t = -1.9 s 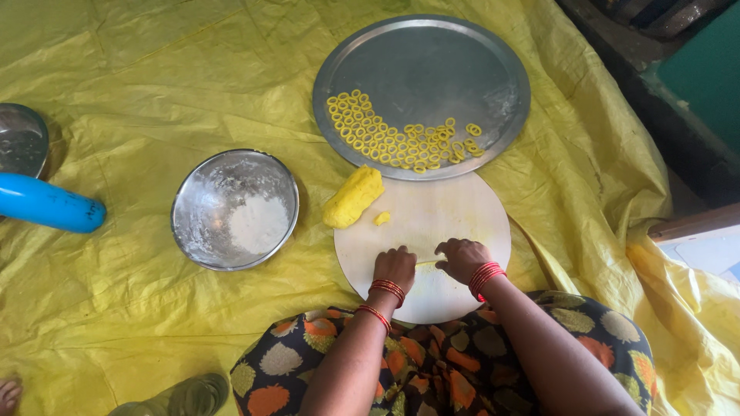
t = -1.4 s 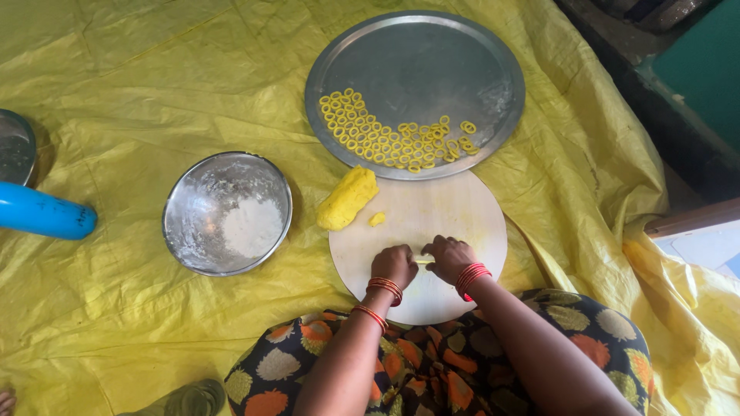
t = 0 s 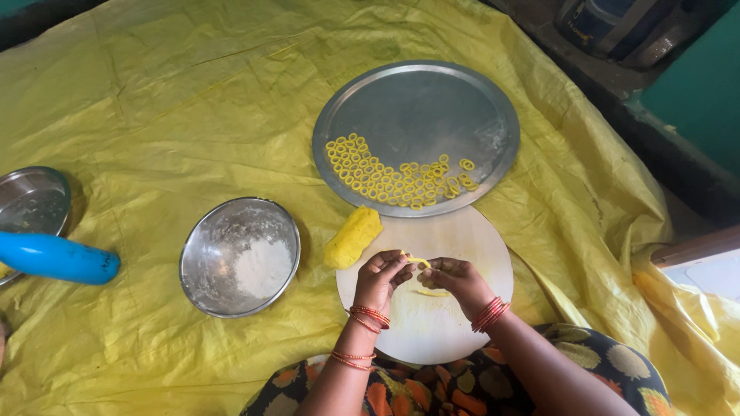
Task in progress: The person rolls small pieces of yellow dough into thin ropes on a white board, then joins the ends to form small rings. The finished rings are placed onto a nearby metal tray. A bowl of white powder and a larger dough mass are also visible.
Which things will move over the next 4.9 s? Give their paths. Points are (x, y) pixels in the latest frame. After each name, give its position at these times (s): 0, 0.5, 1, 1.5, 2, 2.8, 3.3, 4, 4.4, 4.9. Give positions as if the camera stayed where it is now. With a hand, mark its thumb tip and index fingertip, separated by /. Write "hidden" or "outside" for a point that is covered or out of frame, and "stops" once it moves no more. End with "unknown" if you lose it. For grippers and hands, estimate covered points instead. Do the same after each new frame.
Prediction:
small yellow dough ring piece: (419, 262) (424, 262) (427, 270) (426, 276) (431, 270) (421, 266) (421, 265) (415, 260) (415, 261) (424, 268)
wooden door: (698, 247) (698, 247) (698, 247) (698, 247) (698, 247) outside outside outside outside (690, 244)
left hand: (401, 259)/(401, 254) (408, 263)/(405, 256) (417, 272)/(418, 265) (419, 274)/(421, 273) (420, 268)/(423, 269) (415, 263)/(411, 256) (414, 262)/(411, 256) (407, 259)/(403, 254) (406, 257)/(402, 253) (416, 264)/(413, 257)
right hand: (428, 272)/(421, 268) (442, 258)/(430, 251) (435, 267)/(432, 257) (432, 274)/(427, 263) (436, 274)/(432, 255) outside outside (725, 219)/outside (724, 203)/outside (466, 250)/(466, 224)

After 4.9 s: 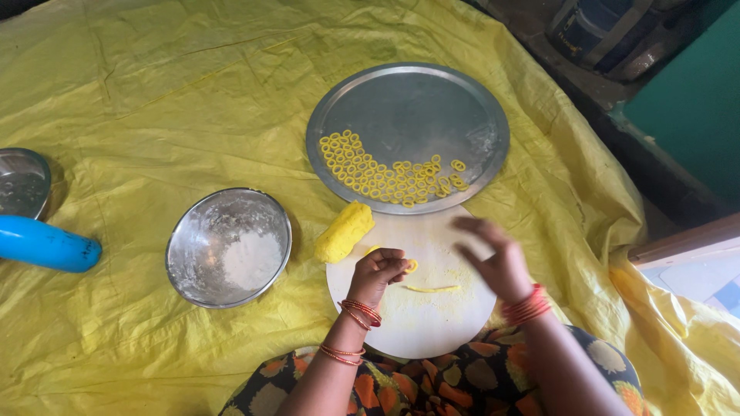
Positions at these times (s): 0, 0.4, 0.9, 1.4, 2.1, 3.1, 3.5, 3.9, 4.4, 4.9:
small yellow dough ring piece: (412, 266) (413, 274) (419, 281) (418, 279) (418, 279) (418, 278) (419, 277) (429, 275) hidden hidden
left hand: (404, 262)/(401, 255) (411, 273)/(409, 262) (413, 279)/(413, 266) (413, 277)/(410, 265) (409, 275)/(411, 266) (408, 273)/(411, 268) (407, 276)/(410, 267) (403, 266)/(404, 260) (400, 263)/(401, 258) (398, 280)/(402, 273)
right hand: (455, 248)/(456, 222) (424, 282)/(421, 268) (426, 285)/(422, 275) (426, 281)/(417, 264) (427, 279)/(422, 258) (427, 279)/(421, 258) (428, 276)/(421, 258) (433, 278)/(428, 270) (465, 235)/(464, 220) (475, 239)/(477, 228)

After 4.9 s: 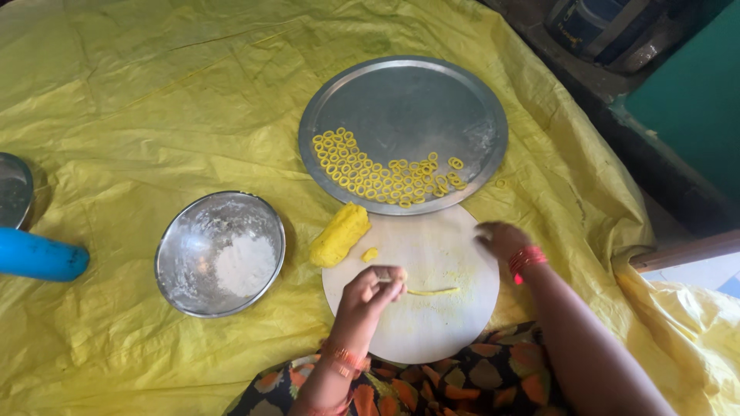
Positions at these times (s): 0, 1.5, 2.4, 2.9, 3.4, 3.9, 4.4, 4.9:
small yellow dough ring piece: hidden (494, 166) (404, 116) (386, 75) stops
thin yellow dough rope: (431, 292) (431, 292) (431, 292) (431, 292) (431, 292) (431, 292) (408, 294) (398, 297)
left hand: (397, 287)/(400, 279) (373, 282)/(377, 275) (362, 267)/(359, 263) (366, 269)/(359, 269) (353, 272)/(351, 270) (340, 265)/(341, 280) (355, 279)/(344, 282) (355, 281)/(346, 281)
right hand: (474, 239)/(476, 227) (504, 191)/(497, 173) (454, 237)/(455, 227) (436, 290)/(441, 282) (464, 262)/(470, 256) (490, 246)/(495, 223) (404, 302)/(408, 289) (402, 288)/(390, 280)

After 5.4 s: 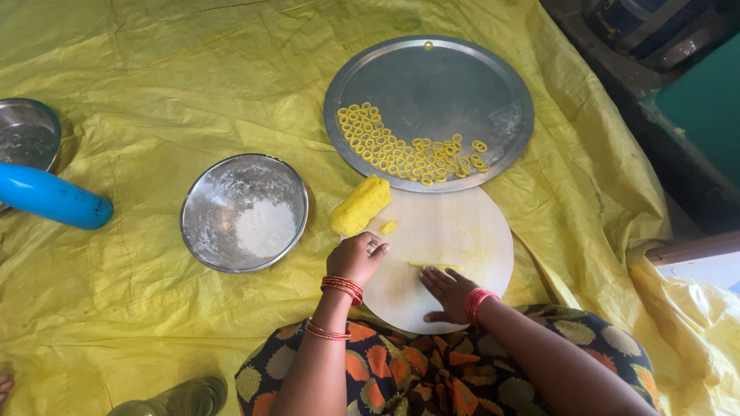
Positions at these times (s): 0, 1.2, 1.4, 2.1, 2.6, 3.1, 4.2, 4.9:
left hand: (389, 247)/(378, 245) (394, 251)/(380, 247) (393, 251)/(381, 246) (402, 258)/(390, 254) stops
right hand: (423, 319)/(421, 274) (412, 290)/(417, 246) (413, 311)/(408, 273) (439, 272)/(442, 265) (457, 283)/(435, 256) (463, 288)/(436, 266) (468, 285)/(443, 258) (458, 272)/(440, 243)

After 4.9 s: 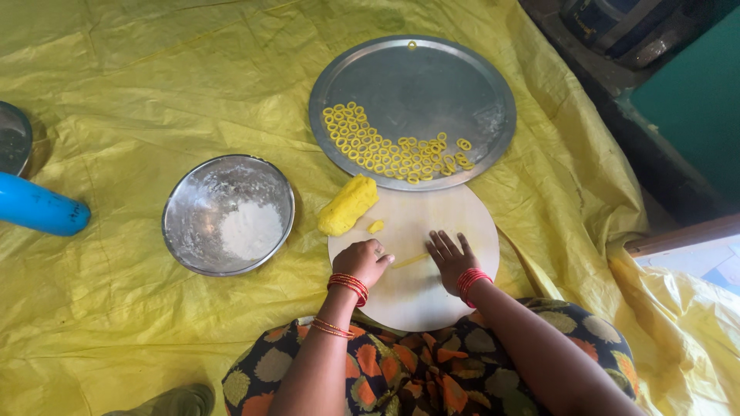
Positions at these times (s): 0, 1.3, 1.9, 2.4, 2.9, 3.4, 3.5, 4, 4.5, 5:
thin yellow dough rope: (421, 258) (432, 268) (431, 273) (433, 276) (427, 259) (423, 253) (423, 249) (426, 266) (427, 261) (419, 254)
right hand: (446, 269)/(429, 241) (468, 282)/(447, 249) (477, 296)/(447, 264) (474, 299)/(449, 269) (474, 261)/(451, 230) (457, 273)/(442, 240) (451, 268)/(438, 232) (484, 269)/(460, 244) (470, 270)/(446, 242) (442, 265)/(422, 239)

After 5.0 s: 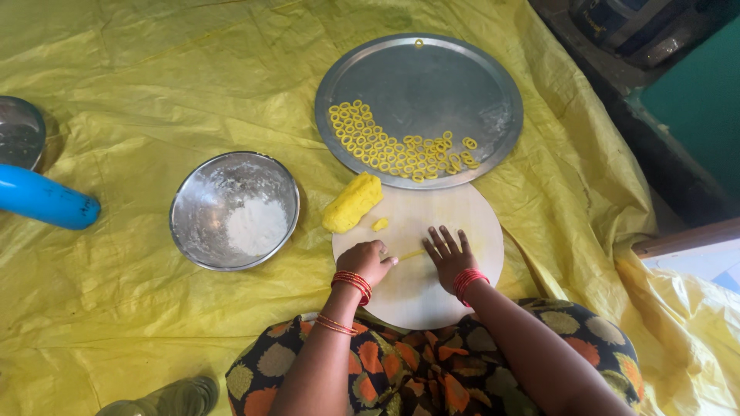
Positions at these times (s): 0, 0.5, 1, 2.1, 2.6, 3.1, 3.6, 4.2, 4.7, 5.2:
thin yellow dough rope: (422, 252) (423, 266) (421, 270) (431, 266) (424, 275) (420, 265) (413, 283) (427, 277) (424, 276) (418, 262)
left hand: (396, 260)/(383, 252) (397, 261)/(383, 253) (397, 261)/(383, 253) (399, 261)/(385, 253) (397, 259)/(383, 252) (395, 261)/(382, 253) (385, 263)/(386, 261) (404, 275)/(406, 278) (409, 276)/(409, 277) (414, 260)/(411, 263)
right hand: (444, 264)/(425, 238) (455, 287)/(431, 262) (448, 290)/(425, 266) (437, 296)/(412, 272) (430, 320)/(406, 282) (415, 295)/(392, 269) (442, 276)/(423, 251) (449, 270)/(443, 243) (433, 276)/(429, 260) (423, 263)/(420, 253)

